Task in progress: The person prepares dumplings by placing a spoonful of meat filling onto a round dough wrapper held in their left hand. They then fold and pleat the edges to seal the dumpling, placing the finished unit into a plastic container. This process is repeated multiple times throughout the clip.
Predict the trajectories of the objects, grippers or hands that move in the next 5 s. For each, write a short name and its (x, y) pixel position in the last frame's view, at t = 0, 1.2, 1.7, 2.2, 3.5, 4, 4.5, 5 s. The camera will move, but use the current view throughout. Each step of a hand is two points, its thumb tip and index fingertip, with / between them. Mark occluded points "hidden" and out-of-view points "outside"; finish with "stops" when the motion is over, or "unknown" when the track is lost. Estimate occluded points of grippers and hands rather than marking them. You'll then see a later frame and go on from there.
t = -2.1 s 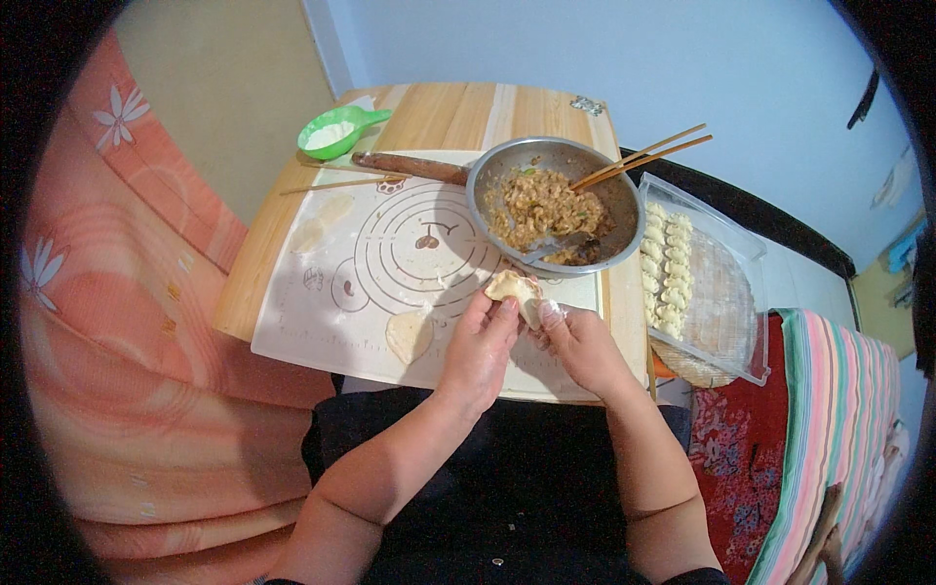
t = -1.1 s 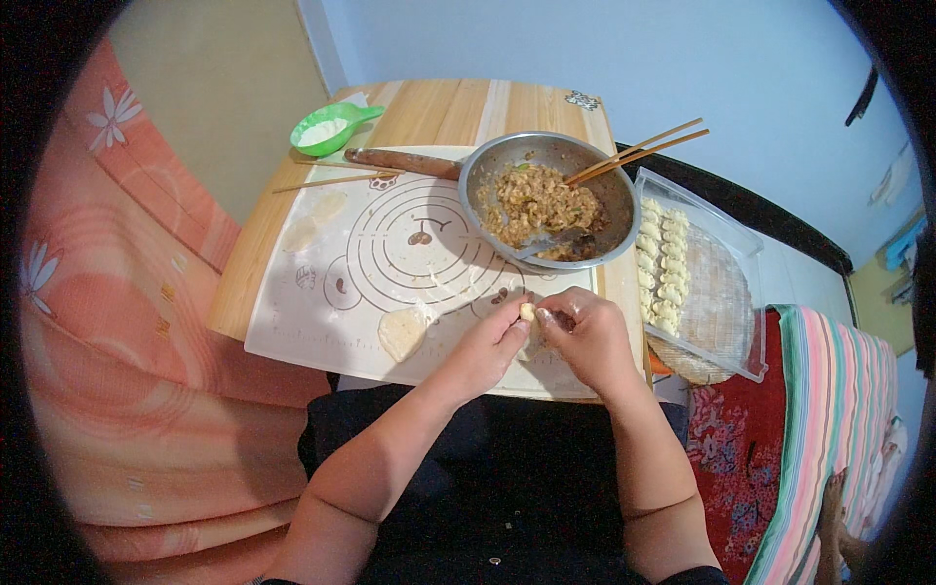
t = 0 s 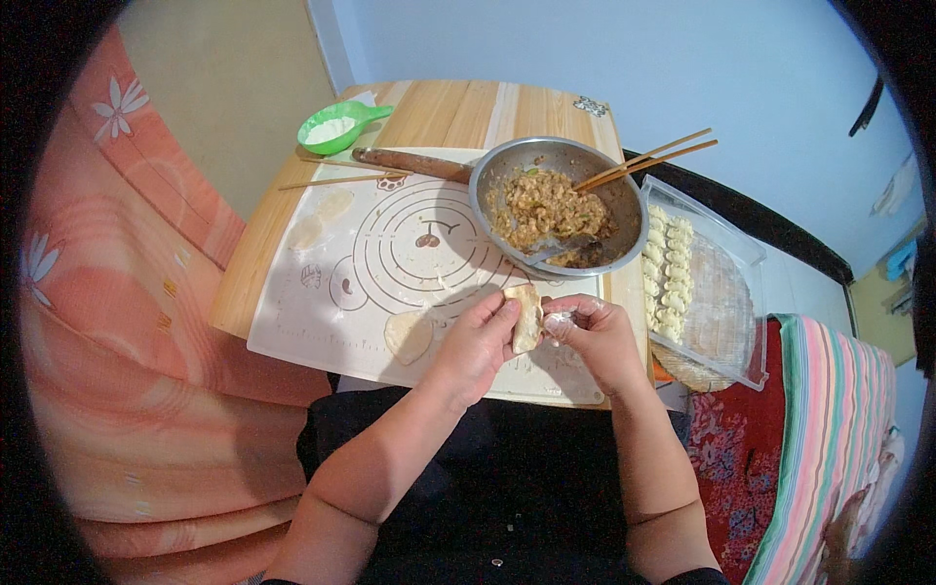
pleated dumpling: (525, 317) (527, 322) (530, 340) (530, 343) (522, 318) (526, 317) (518, 298) (524, 299)
left hand: (513, 299)/(533, 291) (521, 307)/(540, 303) (532, 323)/(548, 328) (528, 321)/(552, 329) (506, 301)/(525, 287) (515, 312)/(532, 297) (499, 294)/(514, 278) (509, 301)/(521, 279)
right hand: (544, 322)/(542, 310) (561, 318)/(553, 308) (555, 332)/(546, 314) (568, 326)/(558, 293) (549, 334)/(537, 314) (551, 332)/(545, 313) (553, 333)/(538, 310) (552, 327)/(550, 310)

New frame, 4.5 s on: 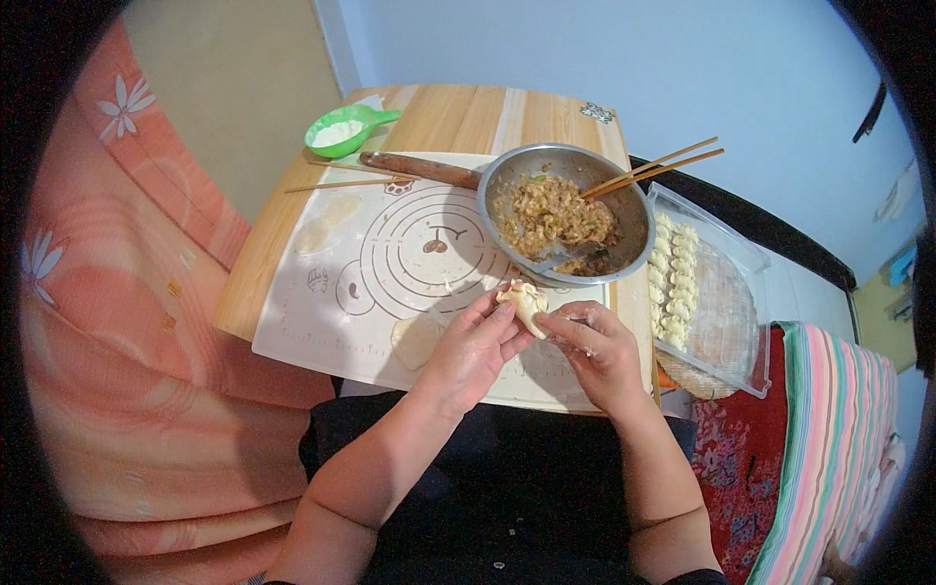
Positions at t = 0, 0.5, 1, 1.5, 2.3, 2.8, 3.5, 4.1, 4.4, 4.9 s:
pleated dumpling: (525, 306) (531, 307) (528, 308) (536, 315) (559, 327) (557, 329) (566, 330) (557, 330) (551, 332) (548, 342)
left hand: (506, 301)/(521, 285) (517, 309)/(529, 286) (498, 296)/(528, 283) (507, 304)/(536, 291) (549, 357)/(540, 304) (513, 345)/(518, 321) (552, 324)/(562, 310) (539, 321)/(546, 311) (538, 328)/(544, 317) (518, 318)/(531, 301)
right hand: (559, 340)/(545, 318) (558, 334)/(557, 317) (570, 325)/(571, 297) (548, 329)/(551, 301) (553, 351)/(558, 308) (574, 350)/(574, 308) (591, 347)/(583, 316) (583, 326)/(580, 317) (571, 334)/(569, 318) (558, 354)/(560, 326)

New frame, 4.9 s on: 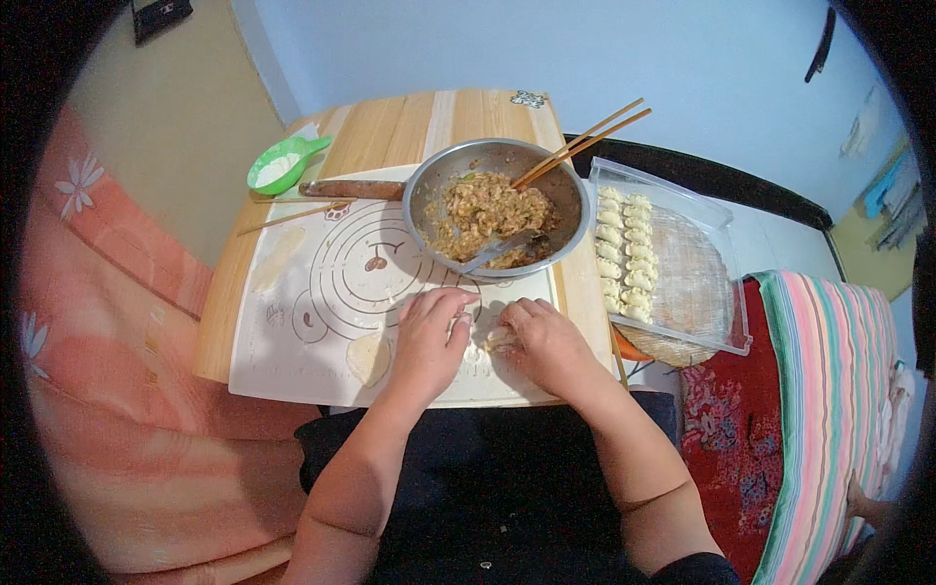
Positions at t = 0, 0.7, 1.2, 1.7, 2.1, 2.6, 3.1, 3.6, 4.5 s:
pleated dumpling: (500, 338) (667, 242) (657, 217) (664, 212) stops
round dough wrapper: (266, 275) (266, 275) (266, 275) (266, 275) (266, 275) (277, 273) (287, 271) (389, 296) (457, 325)
left hand: (463, 319)/(473, 301) (441, 312)/(443, 288) (404, 317)/(404, 291) (416, 308)/(409, 302) (441, 303)/(438, 291) (278, 265)/(276, 246) (271, 279)/(270, 270) (373, 295)/(366, 265) (440, 309)/(463, 297)
right hand: (513, 348)/(509, 319) (660, 253)/(661, 237) (668, 221)/(660, 210) (684, 217)/(684, 224) (565, 303)/(562, 314) (505, 316)/(492, 301) (482, 332)/(464, 308) (444, 320)/(434, 314) (463, 343)/(460, 328)

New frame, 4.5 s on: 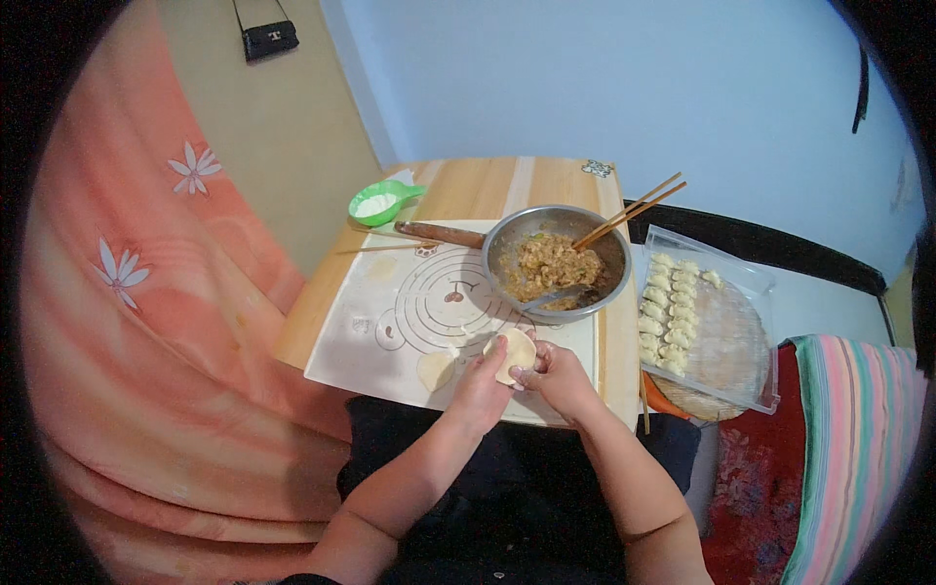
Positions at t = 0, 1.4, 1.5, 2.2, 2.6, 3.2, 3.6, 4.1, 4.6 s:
round dough wrapper: (513, 355) (480, 324) (480, 324) (481, 330) (484, 331) (486, 332) (494, 333) (495, 331) (502, 326)
flat metal filling spatula: (548, 298) (566, 292) (569, 292) (562, 289) (549, 279) (594, 296) (602, 301) (617, 291) (577, 305)
dollop of meat filling: hidden hidden hidden hidden hidden hidden hidden (569, 291) (520, 303)
left hand: (501, 337)/(521, 333) (461, 309)/(485, 300) (460, 309)/(484, 300) (452, 314)/(487, 304) (455, 316)/(487, 307) (455, 315)/(488, 307) (463, 318)/(495, 311) (466, 316)/(495, 310) (467, 312)/(504, 302)
right hand: (515, 370)/(515, 358) (585, 294)/(593, 282) (591, 286)/(599, 277) (587, 292)/(586, 289) (574, 281)/(571, 278) (623, 290)/(621, 291) (640, 278)/(622, 289) (666, 276)/(648, 280) (635, 293)/(615, 297)

